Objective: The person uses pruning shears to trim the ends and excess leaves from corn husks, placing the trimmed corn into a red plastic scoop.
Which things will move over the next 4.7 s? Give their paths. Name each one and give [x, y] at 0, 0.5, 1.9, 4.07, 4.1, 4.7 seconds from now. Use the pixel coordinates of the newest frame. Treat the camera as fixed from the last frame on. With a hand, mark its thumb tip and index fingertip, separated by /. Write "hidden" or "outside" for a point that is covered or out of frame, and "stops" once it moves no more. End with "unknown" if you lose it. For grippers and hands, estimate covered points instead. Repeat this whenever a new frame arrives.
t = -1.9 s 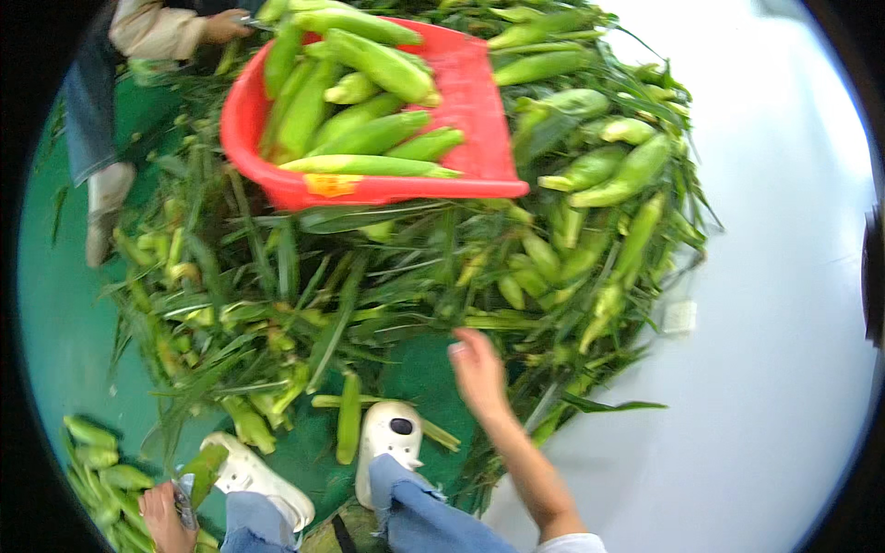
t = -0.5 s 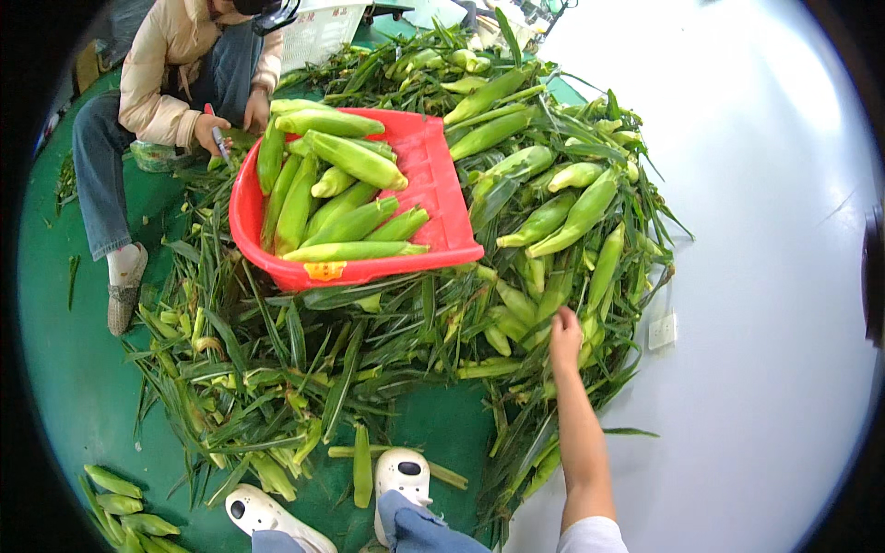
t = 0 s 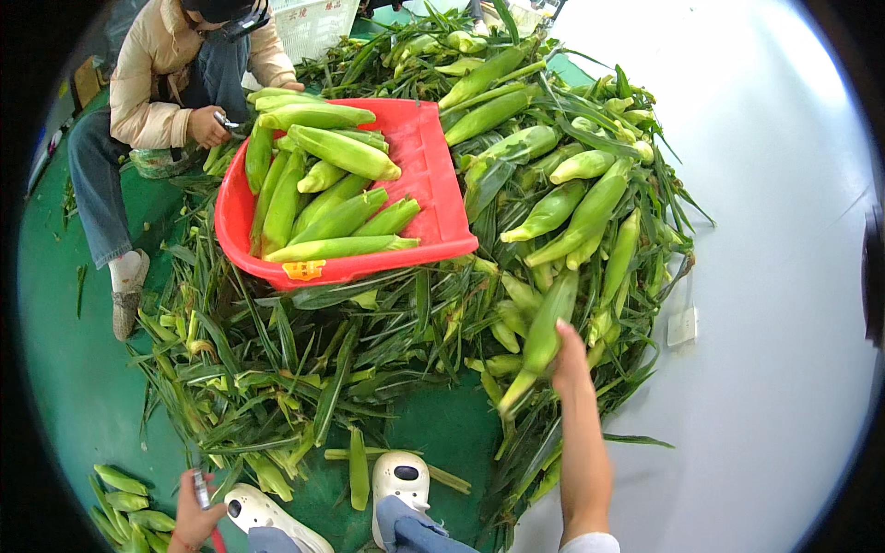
red-handled pruning shears: [205, 500] [299, 485] [307, 457] [336, 488] [337, 488] [333, 478]
green corn ear with brown streak: [545, 336] [367, 401] [357, 430] [361, 403] [358, 403] [319, 406]
left hand: [223, 511]/[200, 474] [308, 488]/[324, 476] [314, 441]/[314, 425] [352, 511]/[335, 459] [354, 512]/[335, 456] [345, 495]/[322, 440]
right hand: [555, 322]/[549, 323] [396, 442]/[369, 398] [388, 447]/[407, 409] [427, 415]/[381, 394] [424, 414]/[379, 395] [362, 437]/[364, 392]

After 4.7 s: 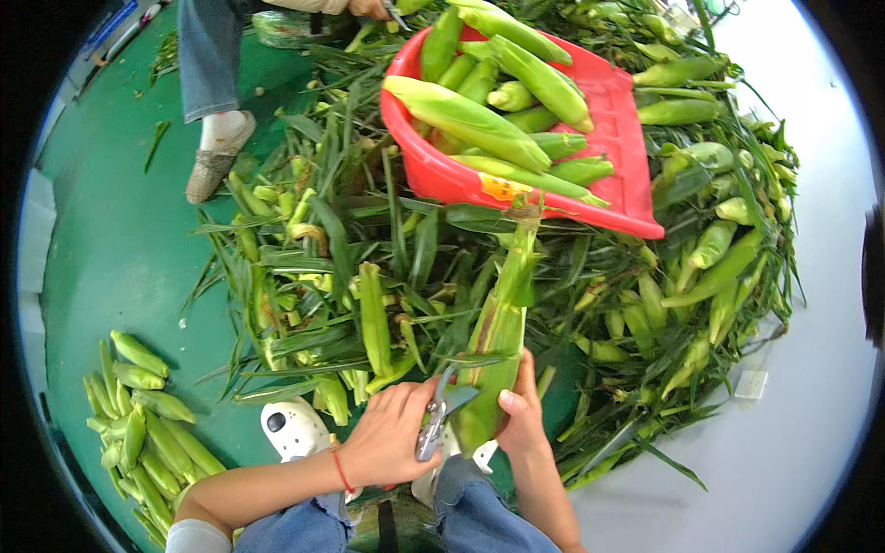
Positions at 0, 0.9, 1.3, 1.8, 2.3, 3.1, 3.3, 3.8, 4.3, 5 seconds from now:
red-handled pruning shears: [431, 426] [385, 392] [428, 383] [387, 341] [374, 348] [337, 392] [201, 444] [216, 418] [233, 392] [397, 402]
green corn ear with brown streak: [495, 353] [460, 383] [487, 407] [462, 408] [449, 377] [376, 357] [210, 416] hidden hidden hidden
left hand: [437, 448]/[434, 380] [383, 414]/[392, 374] [442, 409]/[441, 356] [418, 356]/[413, 316] [396, 362]/[402, 325] [369, 434]/[336, 365] [223, 443]/[193, 423] [159, 493]/[140, 486] [240, 414]/[228, 377] [411, 429]/[407, 384]
right hand: [503, 394]/[501, 338] [485, 426]/[486, 374] [510, 396]/[455, 399] [465, 438]/[469, 382] [413, 433]/[415, 385] [390, 414]/[397, 354] [409, 424]/[397, 387] [523, 437]/[525, 425] [634, 391]/[635, 379] [631, 406]/[632, 388]

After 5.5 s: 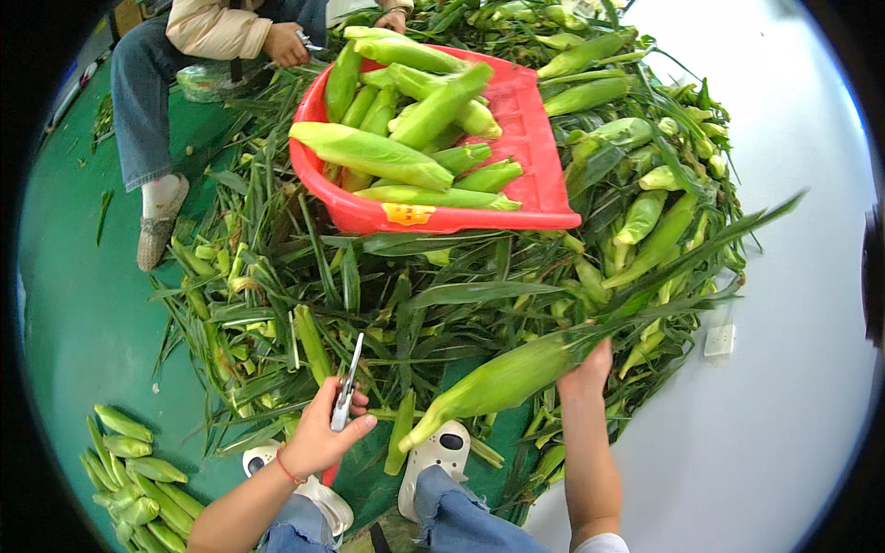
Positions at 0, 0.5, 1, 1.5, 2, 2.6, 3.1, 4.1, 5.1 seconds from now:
red-handled pruning shears: [342, 405] [361, 432] [386, 475] [345, 436] [381, 469] [382, 428] [352, 416] [386, 412] [331, 376]
plump green ear of corn: [512, 376] [455, 394] [494, 386] [486, 392] [489, 385] [473, 361] [417, 366] [432, 377] [386, 404]
left hand: [373, 425]/[359, 393] [381, 457]/[375, 430] [402, 486]/[403, 446] [361, 430]/[355, 411] [397, 471]/[401, 442] [397, 451]/[384, 396] [358, 436]/[355, 375] [396, 435]/[390, 366] [347, 399]/[335, 363]
right hand: [606, 330]/[586, 318] [490, 381]/[476, 364] [530, 379]/[536, 370] [502, 387]/[520, 368] [516, 384]/[525, 370] [475, 363]/[483, 333] [425, 404]/[438, 355] [447, 369]/[425, 342] [394, 431]/[396, 386]

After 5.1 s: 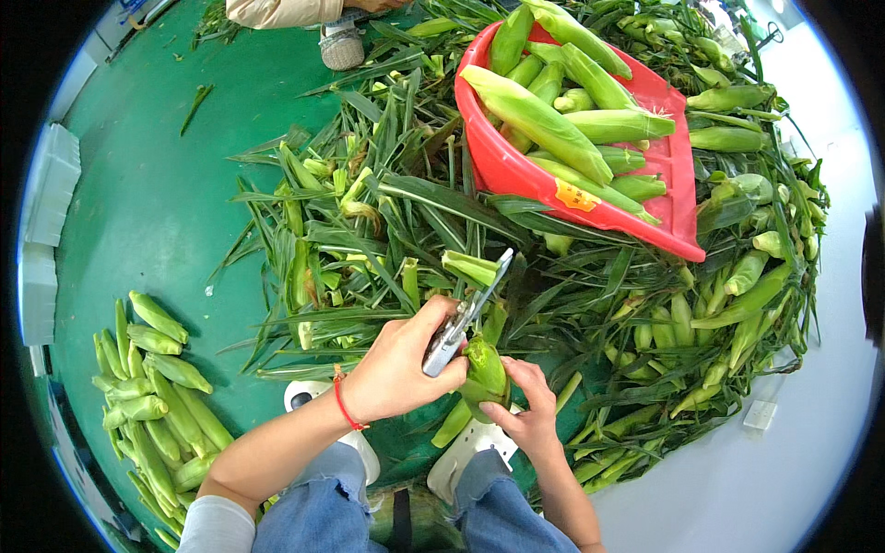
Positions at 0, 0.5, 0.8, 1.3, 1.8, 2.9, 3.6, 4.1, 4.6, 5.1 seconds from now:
red-handled pruning shears: [452, 336] [442, 329] [439, 335] [475, 362] [491, 395] [416, 332] [385, 338] [472, 402] [185, 416] [228, 408]
plump green ear of corn: [484, 377] [471, 374] [482, 386] [502, 392] [512, 395] [561, 389] [507, 385] [541, 412] [203, 410] hidden
left hand: [462, 365]/[460, 324] [458, 365]/[466, 327] [460, 364]/[467, 330] [480, 402]/[483, 357] [478, 408]/[502, 373] [417, 362]/[436, 326] [388, 372]/[409, 329] [470, 430]/[483, 373] [206, 404]/[176, 387] [160, 504]/[158, 508]
right hand: [481, 407]/[502, 362] [475, 387]/[505, 381] [492, 408]/[514, 411] [499, 413]/[515, 407] [489, 413]/[502, 407] [604, 421]/[593, 403] [575, 423]/[568, 404] [557, 434]/[548, 434] [556, 412]/[555, 386] [414, 387]/[394, 319]

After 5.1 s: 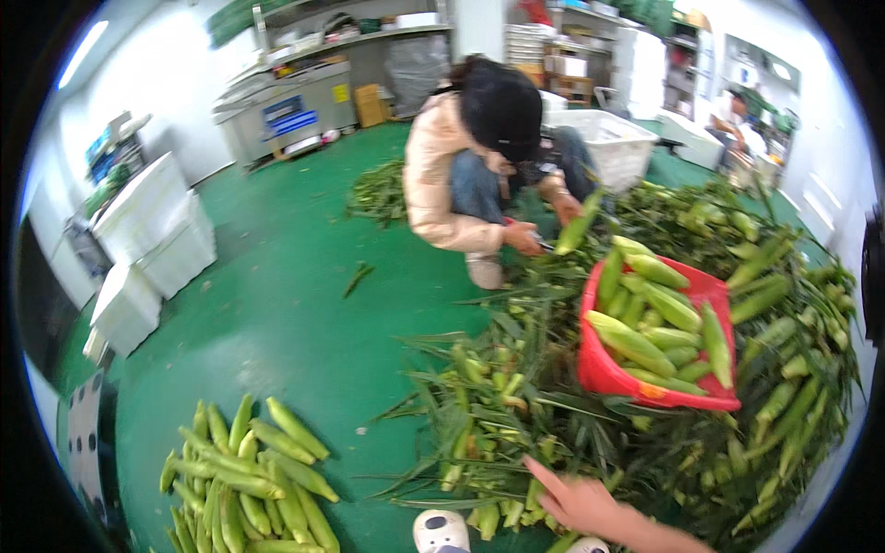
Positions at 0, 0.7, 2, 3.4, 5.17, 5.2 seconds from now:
red-handled pruning shears: [370, 511] [448, 507] [534, 532] [541, 505] [531, 519] [534, 518]
leafy green ear of corn: hidden hidden [647, 536] [625, 513] [590, 518] [592, 517]
left hand: [189, 552]/[180, 552] [453, 518]/[467, 490] [545, 550]/[548, 525] [551, 521]/[558, 501] [535, 533]/[541, 502] [535, 533]/[542, 501]
right hand: [537, 497]/[534, 458] outside [668, 523]/[654, 527] [639, 515]/[630, 498] [593, 543]/[613, 510] [593, 545]/[613, 511]

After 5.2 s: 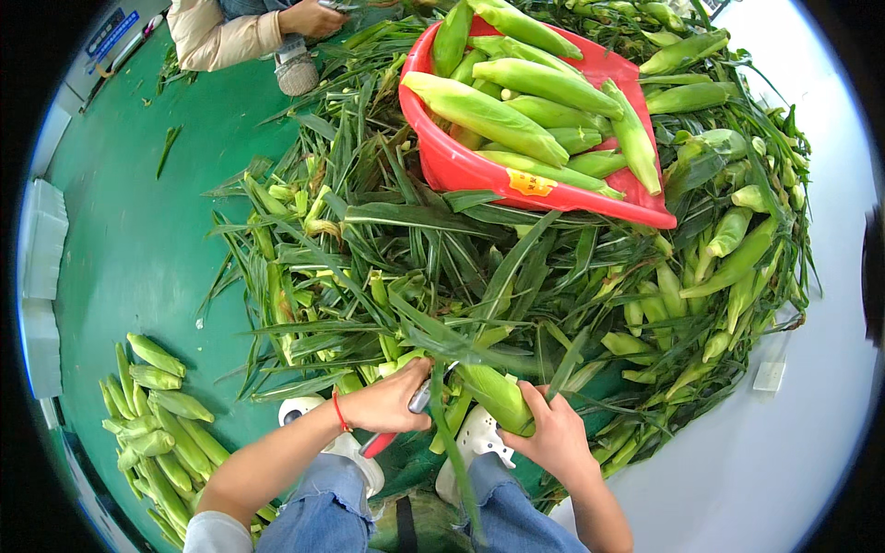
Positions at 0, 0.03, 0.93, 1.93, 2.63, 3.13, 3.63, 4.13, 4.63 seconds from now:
red-handled pruning shears: [415, 401] [418, 399] [423, 325] [435, 356] [448, 401] [469, 378] [437, 368] [428, 371] [474, 420]
leafy green ear of corn: [495, 395] [497, 394] [519, 392] [499, 389] [490, 413] [490, 398] [492, 397] [498, 403] [508, 401]
left hand: [423, 423]/[427, 371] [422, 423]/[427, 370] [449, 341]/[446, 309] [458, 386]/[459, 336] [474, 436]/[473, 382] [476, 416]/[466, 369] [462, 401]/[470, 363] [446, 413]/[453, 359] [505, 455]/[501, 400]
right hand: [505, 433]/[526, 384] [505, 435]/[525, 386] [532, 400]/[514, 374] [519, 392]/[516, 397] [500, 418]/[524, 416] [486, 411]/[494, 399] [513, 399]/[498, 386] [541, 401]/[522, 382] [458, 425]/[500, 373]

